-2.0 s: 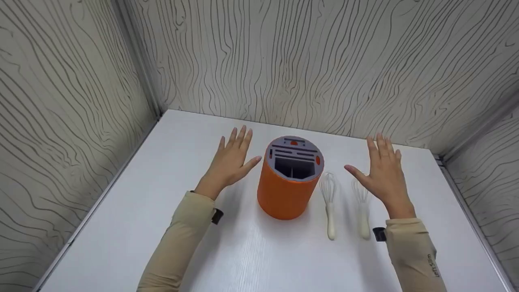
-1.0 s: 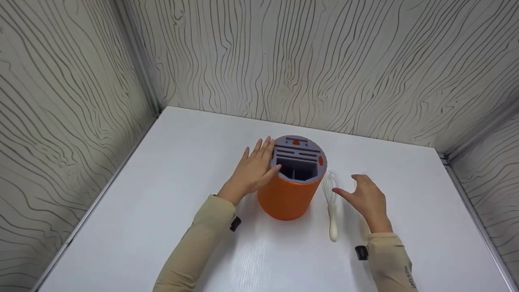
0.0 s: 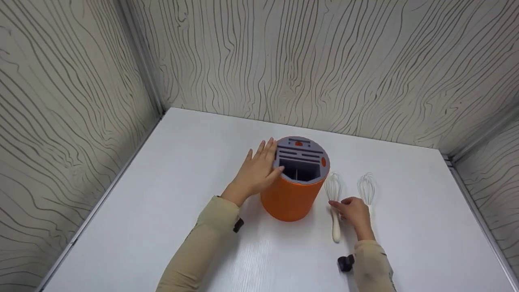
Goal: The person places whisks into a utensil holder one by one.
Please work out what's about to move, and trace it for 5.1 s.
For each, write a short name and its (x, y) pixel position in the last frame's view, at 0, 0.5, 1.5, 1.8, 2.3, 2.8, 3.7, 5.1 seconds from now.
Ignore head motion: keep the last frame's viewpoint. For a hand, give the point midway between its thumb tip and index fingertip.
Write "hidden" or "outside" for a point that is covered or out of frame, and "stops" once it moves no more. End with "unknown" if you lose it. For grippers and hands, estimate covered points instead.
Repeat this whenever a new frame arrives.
white whisk: (334, 208) (334, 208) (339, 207) (340, 206) (340, 207) (341, 206) (343, 205) (345, 204)

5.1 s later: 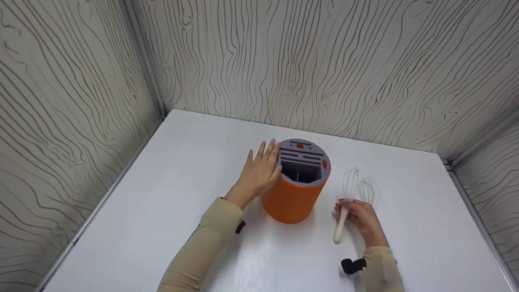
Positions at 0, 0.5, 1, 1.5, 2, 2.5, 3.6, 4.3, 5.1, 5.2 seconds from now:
white whisk: (345, 206) (346, 206) (347, 205) (347, 204) (348, 202) (349, 199) (350, 195) (352, 194) (353, 190) (353, 189)
right hand: (345, 208) (346, 207) (347, 206) (347, 207) (349, 204) (350, 201) (351, 197) (354, 196) stops

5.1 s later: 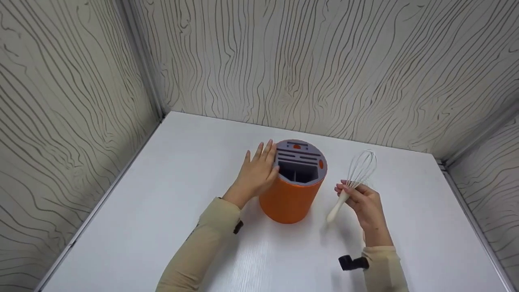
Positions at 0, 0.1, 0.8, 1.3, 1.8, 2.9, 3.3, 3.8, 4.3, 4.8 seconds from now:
white whisk: (349, 189) (349, 188) (349, 186) (349, 185) (349, 182) (348, 178) (348, 175) (347, 173) (346, 171) (343, 165)
right hand: (350, 192) (350, 191) (350, 189) (350, 188) (350, 186) (347, 182) (347, 180) (344, 179) (343, 179) (338, 174)

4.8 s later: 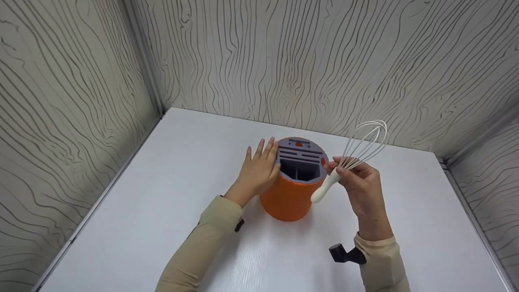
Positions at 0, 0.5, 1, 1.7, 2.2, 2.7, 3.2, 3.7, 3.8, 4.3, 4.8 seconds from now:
white whisk: (345, 164) (343, 158) (339, 150) (322, 148) (317, 148) (312, 149) (311, 151) (309, 154) (309, 154) stops
right hand: (341, 173) (338, 166) (335, 156) (319, 154) (313, 154) (310, 155) (311, 152) stops

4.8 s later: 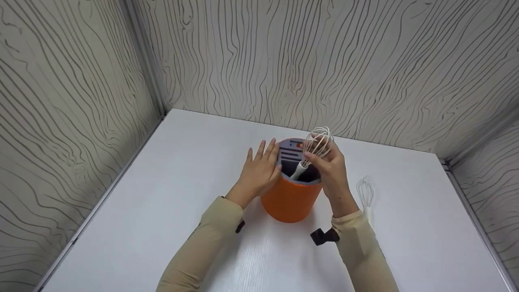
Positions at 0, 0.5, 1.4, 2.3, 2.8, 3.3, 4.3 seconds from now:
white whisk: (308, 158) (308, 159) (306, 161) (305, 163) (303, 166) stops

